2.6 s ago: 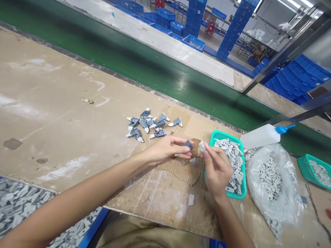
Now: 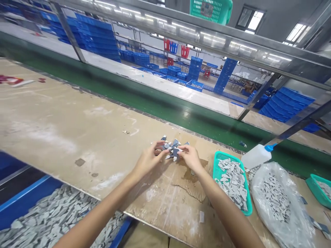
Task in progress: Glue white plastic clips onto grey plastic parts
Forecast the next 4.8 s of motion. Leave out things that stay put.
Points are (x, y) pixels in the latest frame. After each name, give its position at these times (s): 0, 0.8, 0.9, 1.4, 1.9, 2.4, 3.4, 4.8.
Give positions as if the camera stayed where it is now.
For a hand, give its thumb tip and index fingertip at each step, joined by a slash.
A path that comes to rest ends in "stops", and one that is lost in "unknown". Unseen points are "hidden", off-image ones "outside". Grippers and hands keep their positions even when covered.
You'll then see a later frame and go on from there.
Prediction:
grey plastic part with white tip: (243, 145) (243, 145) (243, 145) (243, 145) (224, 135) (211, 133) (192, 151) (194, 168)
small white plastic clip: hidden hidden hidden (223, 166) (224, 173) (212, 167) (192, 170) (195, 164)
left hand: (169, 150)/(166, 144) (172, 150)/(167, 138) (175, 150)/(172, 139) (210, 141)/(214, 137) (221, 137)/(221, 133) (209, 136)/(203, 134) (190, 154)/(193, 153) (194, 170)/(196, 167)
right hand: (178, 154)/(176, 150) (212, 152)/(207, 148) (224, 160)/(219, 157) (223, 169)/(222, 166) (225, 174)/(221, 170) (213, 170)/(210, 167) (195, 173)/(193, 174) (202, 169)/(196, 163)

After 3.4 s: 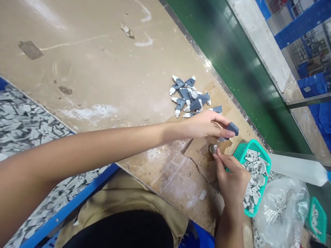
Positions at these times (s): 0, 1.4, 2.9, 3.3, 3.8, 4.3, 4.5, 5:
grey plastic part with white tip: (233, 129) (229, 153) (265, 166) (270, 160) (274, 169) (284, 217) outside (310, 208)
small white plastic clip: (214, 149) (229, 151) (238, 155) (238, 147) (236, 141) hidden hidden hidden
left hand: (236, 138)/(236, 136) (226, 160)/(229, 155) (230, 149)/(241, 153) (237, 156)/(238, 143) (241, 152)/(232, 139) (234, 174)/(244, 162) (238, 148)/(234, 138) (253, 156)/(238, 136)
right hand: (217, 156)/(213, 153) (236, 162)/(235, 154) (243, 167)/(265, 162) (244, 166)/(273, 161) (231, 166)/(240, 155) (275, 223)/(272, 214) outside (236, 162)/(232, 150)

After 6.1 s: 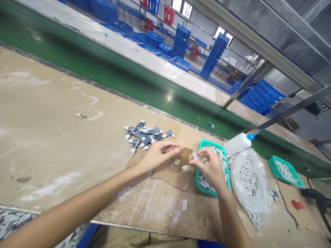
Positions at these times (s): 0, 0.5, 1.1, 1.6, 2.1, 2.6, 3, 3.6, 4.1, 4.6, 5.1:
grey plastic part with white tip: (210, 125) (210, 125) (210, 125) (210, 125) (210, 125) (184, 114) (183, 109) (170, 143) (179, 160) (181, 162) (177, 161)
small white plastic clip: (194, 156) (179, 161) (176, 160) (175, 161) (178, 157) (179, 157) (179, 158) (183, 154) (182, 155) (180, 157) (177, 156)
left hand: (179, 150)/(179, 147) (180, 159)/(179, 154) (163, 134)/(166, 131) (164, 137)/(167, 134) (156, 96)/(161, 98) (183, 117)/(186, 113) (182, 113)/(181, 108) (176, 146)/(175, 141) (180, 165)/(180, 159) (181, 167)/(181, 161) (179, 164)/(180, 160)
right hand: (191, 158)/(197, 156) (179, 162)/(179, 157) (180, 164)/(177, 164) (178, 165)/(176, 165) (181, 163)/(176, 161) (181, 161)/(175, 163) (181, 161)/(175, 163) (187, 158)/(183, 154) (189, 161)/(185, 154) (187, 162)/(181, 155) (187, 164)/(177, 156)

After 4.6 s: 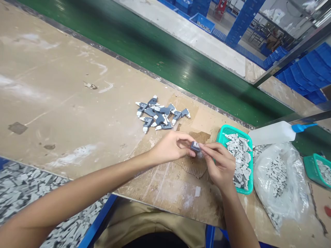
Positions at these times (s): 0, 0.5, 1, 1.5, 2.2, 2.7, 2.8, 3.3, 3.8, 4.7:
grey plastic part with white tip: (195, 147) (192, 145) (184, 132) (172, 116) (162, 106) hidden hidden hidden hidden hidden
small white plastic clip: (197, 145) (192, 142) (188, 125) (172, 108) hidden hidden hidden hidden hidden hidden
small white plastic clip: hidden hidden hidden hidden hidden hidden hidden (204, 154) (195, 151) (191, 146)
left hand: (197, 156)/(197, 149) (195, 152)/(196, 147) (184, 133)/(188, 124) (171, 116)/(173, 108) (167, 106)/(164, 100) (185, 126)/(186, 116) (187, 131)/(189, 124) (200, 160)/(209, 144) (198, 154)/(199, 150) (175, 112)/(176, 114)
right hand: (204, 152)/(199, 144) (204, 153)/(193, 143) (233, 142)/(232, 130) (237, 146)/(231, 138) (233, 150)/(230, 144) (232, 145)/(231, 145) (232, 144)/(232, 145) (208, 154)/(207, 154) (196, 157)/(197, 150) (195, 151)/(192, 148)

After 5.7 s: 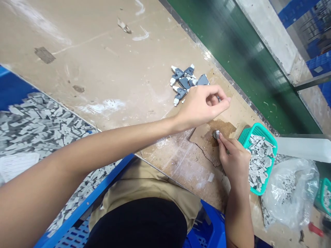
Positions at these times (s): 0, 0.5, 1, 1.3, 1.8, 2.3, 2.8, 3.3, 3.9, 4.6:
grey plastic part with white tip: hidden (295, 128) (295, 128) (295, 128) (295, 128) (295, 128) (299, 113) outside (260, 137) (258, 142)
small white plastic clip: (218, 134) (223, 133) (224, 134) (223, 134) (222, 132) (221, 132) (220, 131) (220, 131) (255, 135) (246, 134)
left hand: (228, 101)/(225, 106) (226, 95)/(222, 101) (223, 101)/(222, 107) (222, 117)/(220, 117) (250, 115)/(243, 113) (276, 114)/(278, 110) (278, 112)/(279, 105) (283, 108)/(268, 98) (237, 137)/(235, 128) (237, 145)/(238, 135)
right hand: (220, 140)/(216, 135) (228, 141)/(223, 134) (227, 141)/(221, 133) (226, 141)/(219, 133) (223, 138)/(217, 134) (221, 141)/(217, 137) (217, 144)/(215, 140) (222, 139)/(217, 131) (258, 149)/(260, 137) (250, 149)/(255, 138)

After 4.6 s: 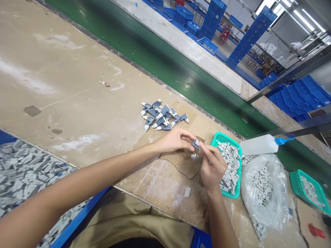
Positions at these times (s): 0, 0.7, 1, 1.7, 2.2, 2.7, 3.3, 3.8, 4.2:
grey plastic part with white tip: (195, 145) (194, 145) (196, 143) (183, 124) (183, 115) (180, 117) (176, 112) (180, 114) (193, 132)
small white plastic clip: (198, 142) (195, 142) (195, 139) (186, 119) hidden hidden hidden hidden hidden
left hand: (195, 153)/(197, 144) (194, 150)/(197, 143) (196, 147)/(200, 137) (181, 127)/(186, 119) (182, 117)/(183, 116) (176, 110)/(182, 111) (173, 108)/(180, 101) (178, 111)/(188, 106) (190, 133)/(203, 126)
right hand: (207, 153)/(199, 143) (202, 153)/(193, 141) (200, 149)/(197, 140) (215, 160)/(217, 153) (214, 160)/(210, 159) (213, 157)/(209, 158) (223, 160)/(221, 150) (220, 157)/(216, 151) (215, 153)/(215, 153)

